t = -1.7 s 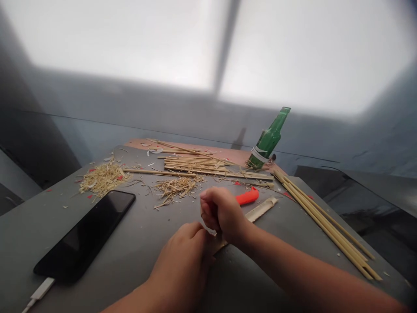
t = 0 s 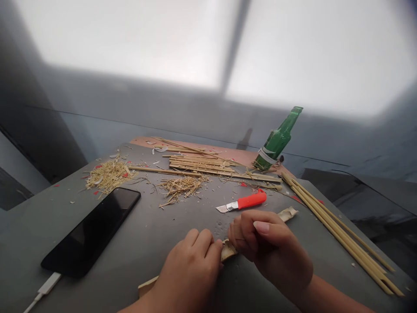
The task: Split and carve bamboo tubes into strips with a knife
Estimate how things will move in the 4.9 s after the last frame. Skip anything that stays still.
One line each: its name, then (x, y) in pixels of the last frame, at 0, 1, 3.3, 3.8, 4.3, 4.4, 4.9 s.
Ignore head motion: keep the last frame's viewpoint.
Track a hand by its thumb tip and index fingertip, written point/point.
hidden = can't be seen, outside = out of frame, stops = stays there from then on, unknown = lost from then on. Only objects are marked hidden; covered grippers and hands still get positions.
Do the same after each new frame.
dark red-handled carving knife: hidden (238, 223) (283, 251) (274, 247) (270, 246) (270, 247) (251, 220)
right hand: (250, 227)/(259, 254) (226, 200)/(232, 224) (288, 235)/(290, 270) (273, 233)/(278, 263) (270, 235)/(276, 265) (270, 234)/(273, 263) (244, 196)/(247, 219)

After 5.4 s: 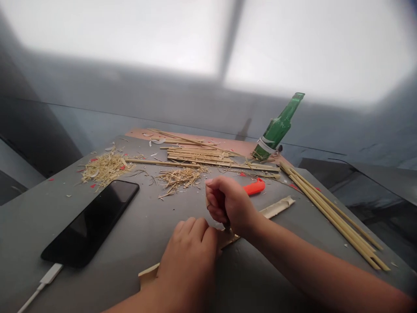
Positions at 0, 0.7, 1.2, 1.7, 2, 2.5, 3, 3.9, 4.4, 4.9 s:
dark red-handled carving knife: (226, 221) (256, 224) (259, 235) (263, 248) (261, 208) (264, 207) (276, 210) (263, 221) (260, 222) (257, 218)
right hand: (205, 183)/(217, 204) (248, 205)/(254, 235) (253, 209)/(260, 240) (242, 246)/(259, 268) (257, 186)/(259, 213) (260, 187)/(264, 213) (271, 192)/(277, 223) (253, 203)/(260, 230) (250, 202)/(256, 229) (246, 198)/(253, 225)

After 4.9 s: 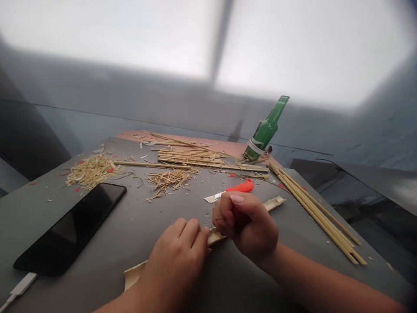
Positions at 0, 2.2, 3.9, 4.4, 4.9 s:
split bamboo half-tube: (214, 237) (201, 187) hidden (175, 166) (199, 226)
dark red-handled carving knife: (238, 219) hidden (296, 225) (308, 227) (319, 237)
left hand: (199, 244)/(206, 244) (169, 175)/(184, 182) unknown

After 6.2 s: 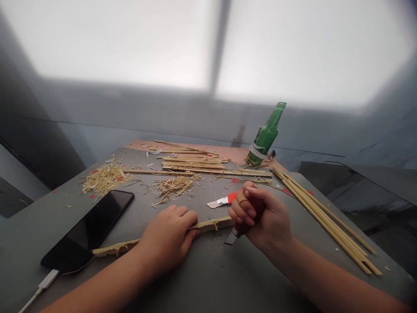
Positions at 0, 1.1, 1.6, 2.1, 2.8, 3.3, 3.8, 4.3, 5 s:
right hand: (247, 189)/(254, 199) (252, 197)/(261, 210) (256, 199)/(249, 222) (250, 210)/(248, 225) (249, 207)/(246, 224) (249, 207)/(246, 224) (249, 208)/(246, 224) (247, 207)/(245, 224) (239, 202)/(237, 221)

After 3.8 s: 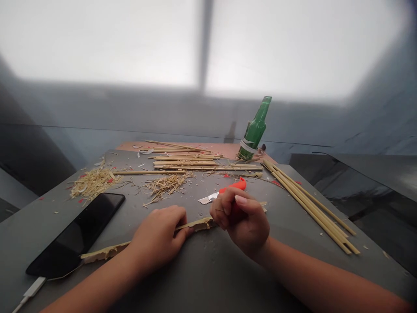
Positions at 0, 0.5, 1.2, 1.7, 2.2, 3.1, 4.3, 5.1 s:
dark red-handled carving knife: (235, 212) (235, 212) (228, 213) (226, 207) (231, 207) (241, 203) (232, 205) (230, 208)
black smartphone: (79, 234) (79, 234) (79, 234) (79, 237) (74, 236) (64, 235) stops
left hand: (189, 227)/(181, 232) (190, 227)/(182, 232) (191, 227)/(182, 235) (121, 209)/(111, 206) unknown
right hand: (233, 200)/(231, 216) (232, 200)/(230, 216) (224, 196)/(222, 214) (222, 190)/(221, 209) (226, 187)/(224, 206) (238, 181)/(237, 200) (231, 184)/(231, 201) (227, 193)/(226, 214)

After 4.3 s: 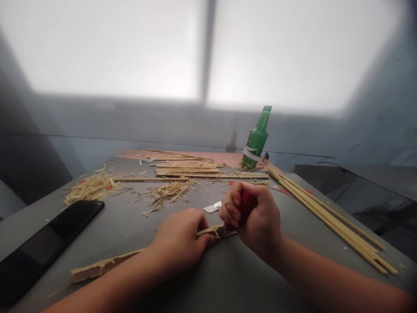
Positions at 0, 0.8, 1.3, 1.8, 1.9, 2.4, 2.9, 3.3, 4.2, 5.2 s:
dark red-handled carving knife: (244, 208) (241, 210) (241, 203) (247, 201) (252, 209) (247, 210) (247, 211) (244, 221) (243, 213) (240, 218)
right hand: (241, 184)/(242, 203) (237, 194)/(238, 218) (240, 183)/(241, 196) (246, 180)/(247, 197) (246, 188)/(247, 207) (241, 191)/(241, 211) (243, 192)/(242, 214) (240, 204)/(239, 230) (236, 189)/(239, 214) (232, 197)/(239, 225)

